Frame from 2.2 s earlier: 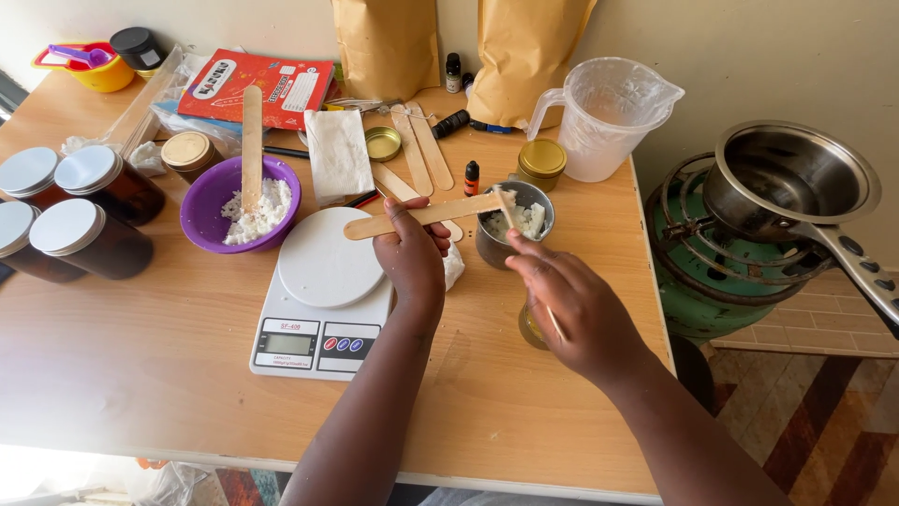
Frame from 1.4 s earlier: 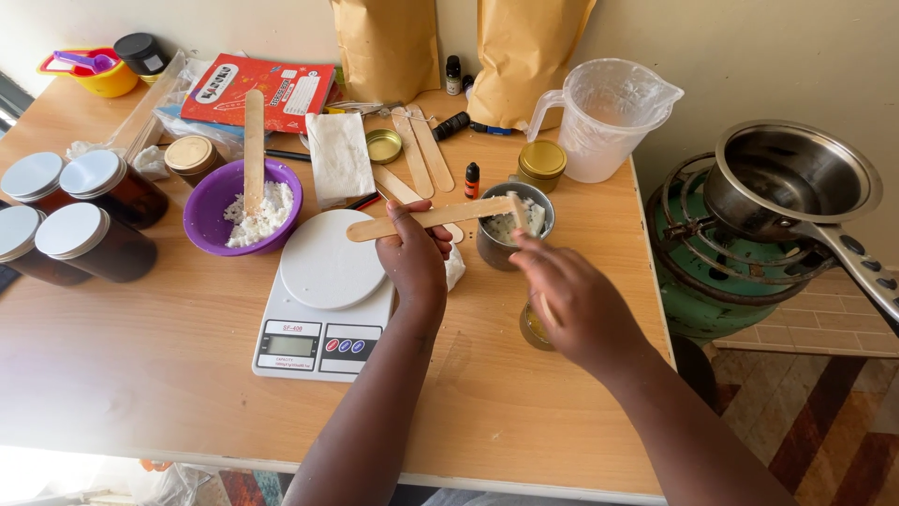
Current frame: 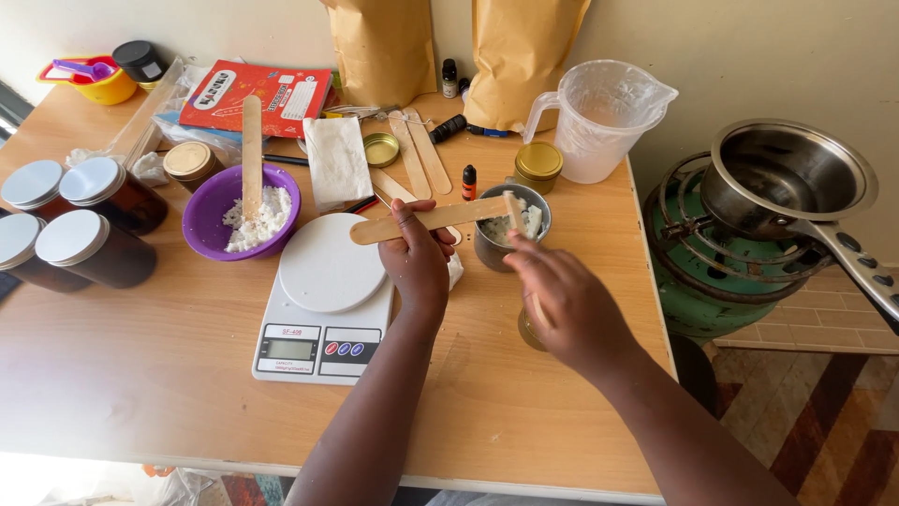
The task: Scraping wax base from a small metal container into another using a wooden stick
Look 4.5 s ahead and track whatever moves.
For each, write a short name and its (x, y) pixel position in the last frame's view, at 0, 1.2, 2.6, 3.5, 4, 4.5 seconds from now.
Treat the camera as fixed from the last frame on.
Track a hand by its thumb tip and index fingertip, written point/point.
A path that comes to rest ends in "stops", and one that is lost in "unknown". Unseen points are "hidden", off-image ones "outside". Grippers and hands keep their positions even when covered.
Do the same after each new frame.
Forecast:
wooden craft stick: (431, 219) (454, 214) (442, 213) (450, 217) (450, 221) (457, 225)
pale wooden craft stick: (527, 263) (510, 270) (550, 262) (569, 255) (551, 266) (521, 274)
left hand: (395, 205)/(435, 206) (418, 193)/(459, 201) (413, 193)/(451, 196) (430, 198)/(464, 200) (437, 219)/(453, 206) (404, 215)/(454, 217)
right hand: (529, 279)/(505, 257) (503, 297)/(491, 285) (551, 279)/(536, 267) (563, 255)/(547, 256) (539, 275)/(525, 272) (505, 288)/(497, 274)

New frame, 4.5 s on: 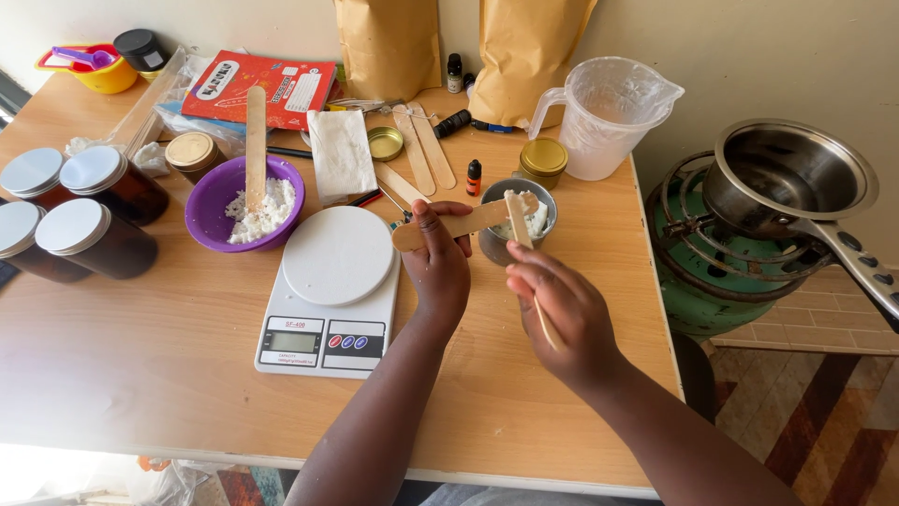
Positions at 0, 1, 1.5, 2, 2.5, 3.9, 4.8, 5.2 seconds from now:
wooden craft stick: (465, 221) (464, 218) (458, 217) (464, 218) (466, 219) (468, 222) (499, 225) (457, 221)
pale wooden craft stick: (531, 270) (543, 272) (551, 264) (563, 249) (582, 237) (590, 241) (561, 246) (577, 236)
left hand: (412, 210)/(462, 213) (415, 215)/(465, 212) (407, 216)/(459, 213) (415, 210)/(465, 216) (425, 207)/(474, 214) (420, 207)/(470, 220) (466, 220)/(501, 223) (407, 203)/(459, 217)
right hand: (514, 284)/(507, 270) (536, 286)/(522, 267) (543, 270)/(531, 258) (555, 250)/(543, 239) (585, 238)/(565, 233) (587, 250)/(582, 244) (568, 261)/(555, 260) (582, 248)/(576, 249)

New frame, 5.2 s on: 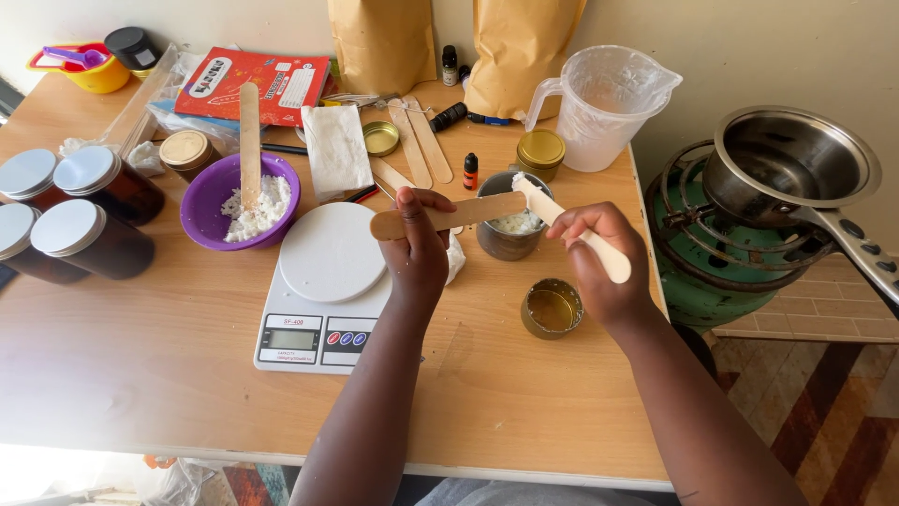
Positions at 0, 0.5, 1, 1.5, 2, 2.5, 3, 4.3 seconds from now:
wooden craft stick: (449, 215) (432, 209) (431, 210) (483, 240) (457, 236) (451, 236) (437, 224) (471, 254)
pale wooden craft stick: (570, 228) (591, 215) (596, 203) (598, 207) (594, 210) (571, 219) stops
left hand: (398, 197)/(452, 210) (380, 205)/(428, 206) (374, 211)/(425, 210) (453, 238)/(490, 243) (490, 203)/(488, 194) (483, 203)/(477, 208) (407, 196)/(458, 199) (459, 235)/(493, 245)
right hand: (576, 240)/(569, 241) (591, 218)/(606, 213) (640, 185)/(600, 185) (639, 191)/(606, 192) (628, 200)/(596, 200) (586, 204)/(566, 201) (582, 205)/(556, 204) (576, 211)/(553, 203)

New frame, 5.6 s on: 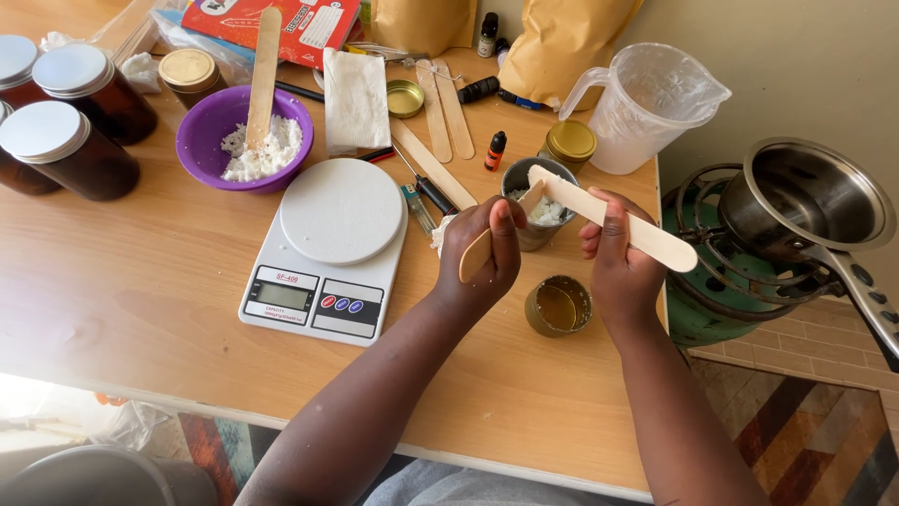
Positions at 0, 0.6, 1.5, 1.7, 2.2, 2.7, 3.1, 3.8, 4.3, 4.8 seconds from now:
left hand: (497, 206)/(521, 230) (497, 200)/(514, 226) (504, 204)/(521, 230) (487, 197)/(513, 224) (507, 217)/(529, 242) (500, 206)/(522, 232) (508, 208)/(522, 235) (509, 216)/(524, 242) (501, 209)/(516, 234) (521, 225)/(529, 247)
right hand: (617, 209)/(594, 193) (618, 207)/(594, 193) (609, 211)/(587, 195) (616, 208)/(593, 196) (594, 211)/(573, 200) (610, 208)/(590, 193) (605, 210)/(582, 199) (606, 211)/(581, 199) (617, 209)/(595, 194) (609, 207)/(587, 194)

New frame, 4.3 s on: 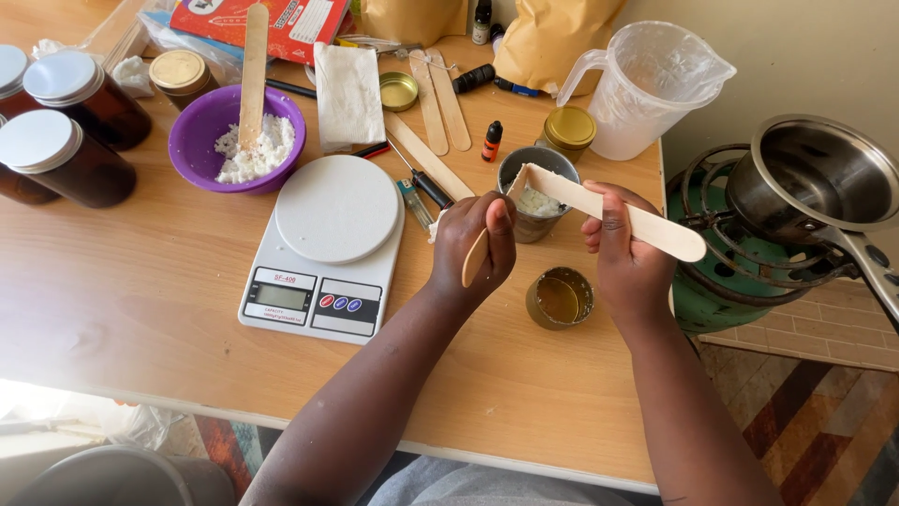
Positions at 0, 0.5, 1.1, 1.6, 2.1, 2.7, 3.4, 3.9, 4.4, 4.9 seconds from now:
wooden craft stick: (494, 225) (508, 237) (508, 238) (493, 226) (506, 235) (487, 220) (514, 243) (498, 227) (522, 247) (506, 237)
pale wooden craft stick: (614, 212) (608, 208) (606, 208) (613, 213) (607, 208) (634, 204) (602, 209) (605, 208) (585, 213) (610, 210)
left hand: (492, 205)/(510, 230) (514, 220)/(524, 242) (504, 224)/(524, 244) (493, 205)/(508, 228) (504, 219)/(523, 243) (480, 196)/(500, 227) (517, 228)/(531, 249) (502, 212)/(516, 229) (535, 240)/(534, 250) (499, 223)/(522, 243)
right hand: (615, 200)/(592, 185) (607, 198)/(584, 184) (608, 196)/(583, 183) (613, 200)/(587, 188) (605, 197)/(584, 182) (630, 193)/(607, 182) (617, 193)/(586, 189) (608, 193)/(587, 189) (579, 205)/(569, 196) (610, 198)/(590, 193)

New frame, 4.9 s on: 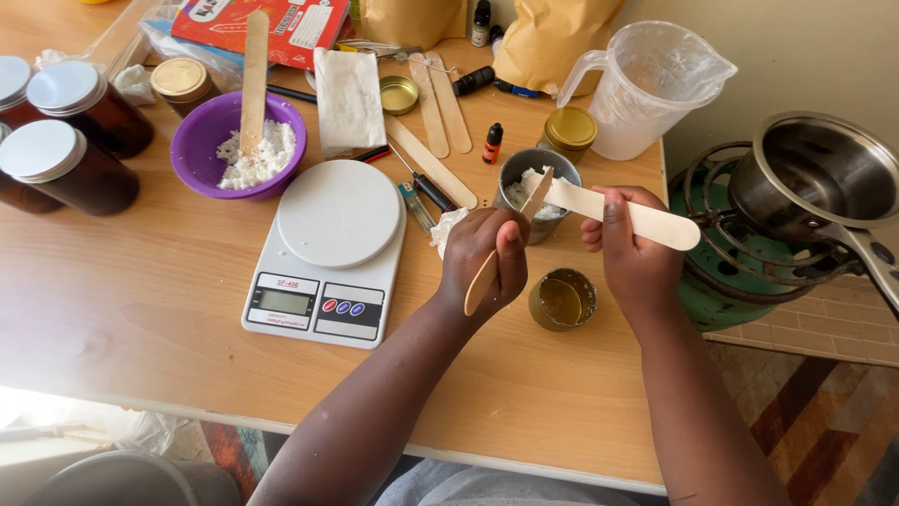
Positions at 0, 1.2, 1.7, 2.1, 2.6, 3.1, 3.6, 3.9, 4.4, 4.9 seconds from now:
wooden craft stick: (510, 240) (510, 232) (520, 240) (516, 236) (508, 235) (512, 240) (508, 237) (498, 230) (508, 235) (463, 205)
pale wooden craft stick: (614, 211) (621, 218) (623, 208) (656, 211) (638, 201) (637, 214) (611, 213) (625, 216) (644, 219) (621, 229)
left hand: (504, 226)/(526, 246) (521, 213)/(523, 233) (531, 225)/(529, 245) (529, 219)/(527, 240) (506, 213)/(523, 239) (519, 221)/(525, 243) (511, 222)/(526, 243) (501, 214)/(513, 235) (512, 219)/(518, 244) (434, 181)/(472, 211)
right hand: (614, 199)/(594, 195) (621, 204)/(599, 201) (633, 195)/(610, 189) (674, 200)/(647, 188) (651, 188)/(628, 181) (654, 197)/(623, 189) (618, 199)/(595, 190) (634, 201)/(608, 190) (659, 206)/(633, 190) (623, 215)/(598, 203)

